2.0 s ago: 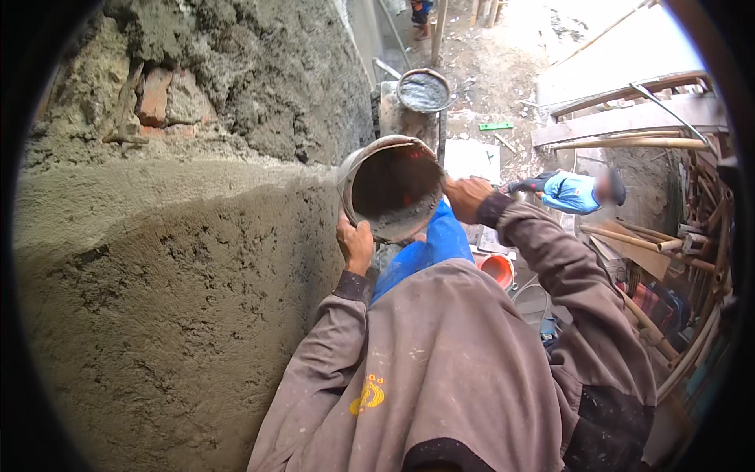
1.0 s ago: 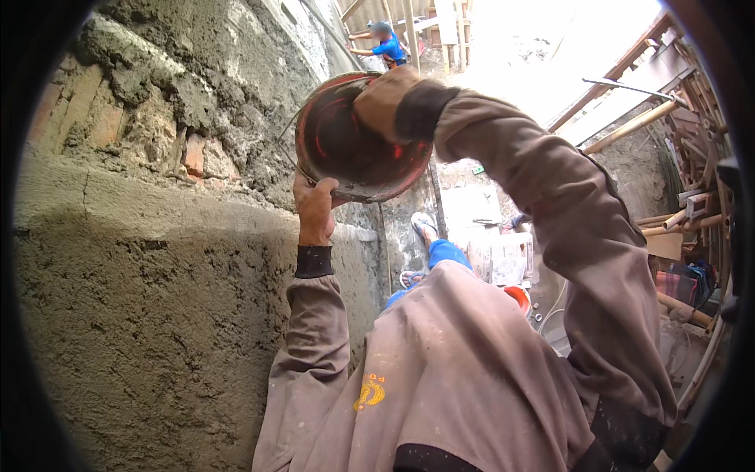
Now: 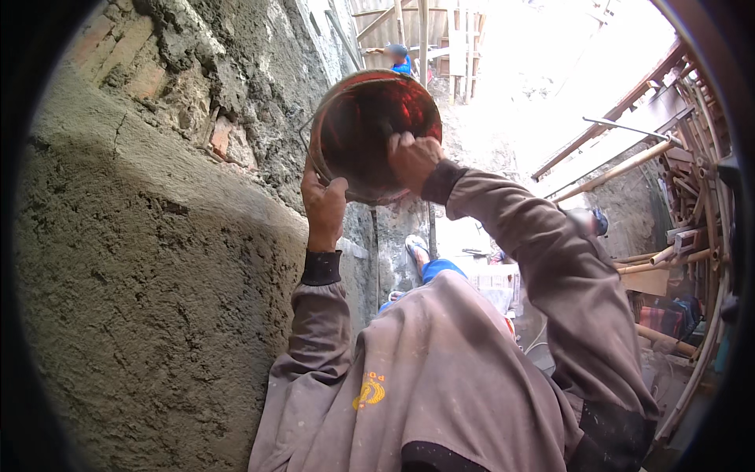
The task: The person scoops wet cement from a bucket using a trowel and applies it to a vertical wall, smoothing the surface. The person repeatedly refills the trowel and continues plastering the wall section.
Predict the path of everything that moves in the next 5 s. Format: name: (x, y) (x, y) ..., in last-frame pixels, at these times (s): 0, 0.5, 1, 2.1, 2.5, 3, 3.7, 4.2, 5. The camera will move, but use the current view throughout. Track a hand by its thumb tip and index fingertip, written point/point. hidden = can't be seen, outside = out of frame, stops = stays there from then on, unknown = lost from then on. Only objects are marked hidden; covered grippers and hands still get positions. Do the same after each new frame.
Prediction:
cement-stained red bucket: (375, 137) (374, 133) (380, 116) (396, 207) (383, 274) (373, 292) (368, 323) (381, 301) (377, 293)
wooden-handled trowel: (383, 130) (393, 115) (397, 121) (393, 218) (402, 196) (366, 210) (333, 234) (323, 220) (382, 151)
left hand: (340, 180)/(328, 146) (346, 176)/(329, 136) (347, 167)/(325, 131) (369, 240)/(362, 219) (371, 305)/(359, 299) (367, 328)/(355, 322) (374, 346)/(366, 338) (381, 338)/(373, 327) (371, 325)/(362, 318)
right hand: (403, 154)/(406, 146) (406, 135)/(414, 121) (411, 147)/(417, 141) (411, 245)/(413, 248) (389, 234)/(393, 230) (350, 235)/(356, 232) (321, 261)/(330, 258) (329, 257)/(335, 256) (363, 174)/(370, 174)

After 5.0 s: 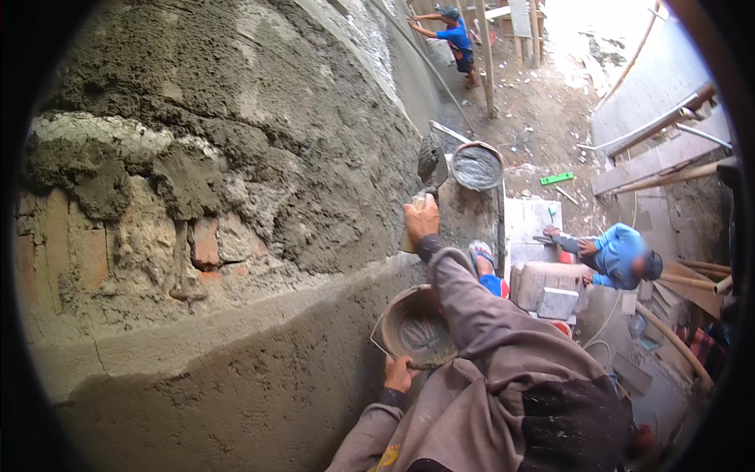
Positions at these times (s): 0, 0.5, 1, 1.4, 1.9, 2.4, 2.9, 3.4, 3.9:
cement-stained red bucket: (422, 326) (426, 321) (426, 336) (424, 329) (422, 315) (415, 299) (431, 243) (394, 204) (376, 199)
wooden-handled trowel: (429, 175) (409, 187) (386, 191) (365, 196) (351, 207) (409, 127) (459, 219) (398, 230) (385, 174)
left hand: (410, 360)/(404, 349) (415, 358)/(412, 351) (427, 375)/(420, 370) (425, 368)/(420, 364) (409, 351)/(406, 340) (414, 332)/(409, 324) (410, 284)/(398, 273) (372, 269)/(353, 234) (341, 261)/(309, 222)
right hand: (406, 206)/(416, 204) (399, 212)/(404, 210) (375, 212)/(382, 212) (358, 226)/(367, 222) (361, 239)/(364, 236) (384, 159)/(394, 152) (489, 261)/(494, 245) (431, 244)/(432, 225) (418, 240)/(426, 215)

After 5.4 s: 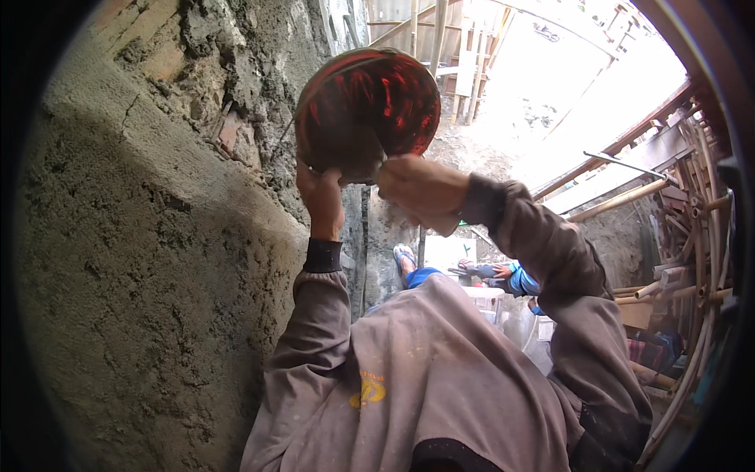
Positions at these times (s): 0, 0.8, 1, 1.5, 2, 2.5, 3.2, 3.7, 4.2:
cement-stained red bucket: (368, 116) (385, 126) (386, 117) (377, 117) (379, 115) (375, 113) (377, 105) (389, 117) (390, 114)
wooden-handled trowel: (366, 151) (406, 115) (393, 117) (377, 122) (388, 111) (387, 137) (408, 102) (421, 135) (441, 99)
left hand: (336, 170)/(313, 142) (356, 175)/(336, 144) (350, 169)/(332, 138) (333, 162)/(319, 127) (338, 160)/(321, 125) (337, 162)/(319, 127) (338, 153)/(319, 117) (350, 168)/(330, 133) (361, 163)/(340, 128)
right hand: (393, 190)/(399, 194) (422, 134)/(415, 124) (411, 142)/(406, 127) (411, 139)/(405, 128) (414, 142)/(403, 125) (414, 146)/(409, 133) (432, 146)/(429, 135) (459, 163)/(453, 155) (453, 126)/(451, 123)

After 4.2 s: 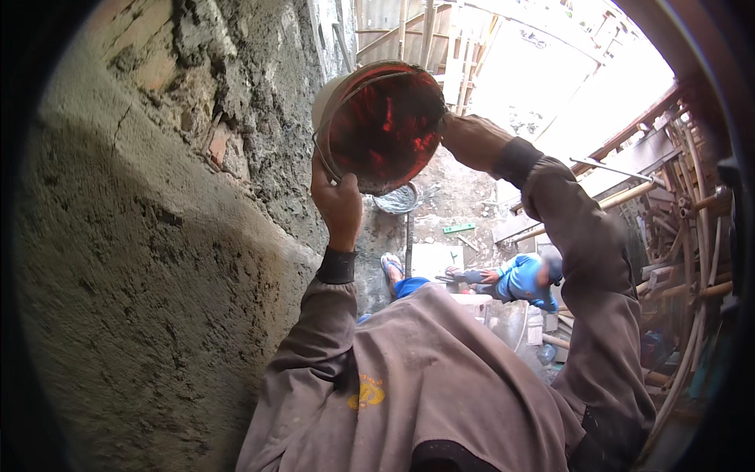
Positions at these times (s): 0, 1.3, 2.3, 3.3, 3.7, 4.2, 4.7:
cement-stained red bucket: (379, 126) (373, 205) (379, 241) (473, 242) (463, 254) (474, 225) (474, 225)
wooden-handled trowel: (429, 111) (384, 201) (385, 173) (482, 275) (486, 285) (494, 281) (452, 313)
left hand: (350, 175)/(328, 140) (344, 241)/(342, 229) (366, 280)/(349, 271) (342, 317)/(334, 313) (341, 305)/(333, 304) (379, 257)/(375, 252) (422, 203)/(417, 201)
right hand: (440, 138)/(438, 135) (414, 221)/(405, 222) (374, 216)/(380, 212) (463, 283)/(468, 284) (471, 288)/(474, 290) (480, 282)/(483, 283) (438, 325)/(441, 324)

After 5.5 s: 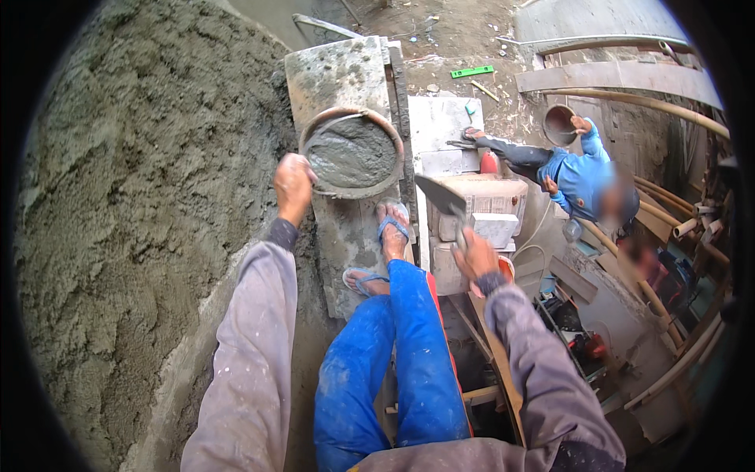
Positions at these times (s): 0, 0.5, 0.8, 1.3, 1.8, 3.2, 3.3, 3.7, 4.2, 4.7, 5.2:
wooden-handled trowel: (448, 204) (374, 155) (366, 169) (374, 170) (337, 187) (357, 165) (357, 166) (369, 136) (316, 233) (354, 143) (348, 167)
left hand: (298, 158)/(302, 163) (333, 365)/(331, 358) (350, 363)/(347, 357) (364, 390)/(340, 366) (332, 431)/(334, 421) (376, 391)/(344, 375) (377, 392)/(346, 375) (364, 414)/(350, 396) (367, 416)/(350, 397) (382, 395)/(353, 374) (387, 396)/(359, 376)
right hand: (454, 247)/(464, 236) (386, 178)/(392, 176) (374, 190)/(385, 188) (382, 209)/(395, 198) (299, 236)/(321, 226) (376, 195)/(379, 188) (376, 198)/(380, 190) (334, 208)/(344, 201) (313, 298)/(325, 278) (384, 163)/(387, 162) (353, 193)/(361, 195)

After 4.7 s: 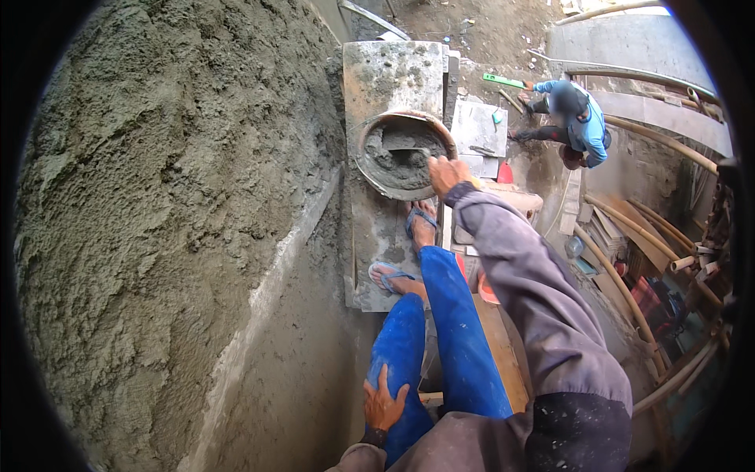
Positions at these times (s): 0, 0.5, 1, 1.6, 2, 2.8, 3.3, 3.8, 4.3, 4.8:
cement-stained bucket with wire handle: (406, 155) (406, 155) (406, 155) (406, 155) (406, 155) (427, 156) (407, 156) (415, 150) (415, 150) (420, 154)
wooden-handled trowel: (408, 145) (396, 166) (413, 177) (245, 160) (451, 175) (414, 182) (417, 168) (418, 76) (426, 168) (414, 172)
left hand: (408, 388)/(382, 367) (413, 389)/(387, 368) (403, 391)/(383, 373) (391, 404)/(374, 387) (391, 363)/(376, 345) (385, 167)/(381, 153) (359, 174)/(350, 164) (362, 376)/(350, 364) (375, 269)/(365, 257) (381, 183)/(369, 170)
right hand: (435, 170)/(436, 169) (397, 193)/(404, 196) (422, 213)/(429, 216) (260, 236)/(274, 212) (462, 207)/(465, 205) (413, 204)/(420, 199) (424, 203)/(425, 200) (372, 114)/(378, 114) (443, 214)/(453, 208) (427, 190)/(436, 187)

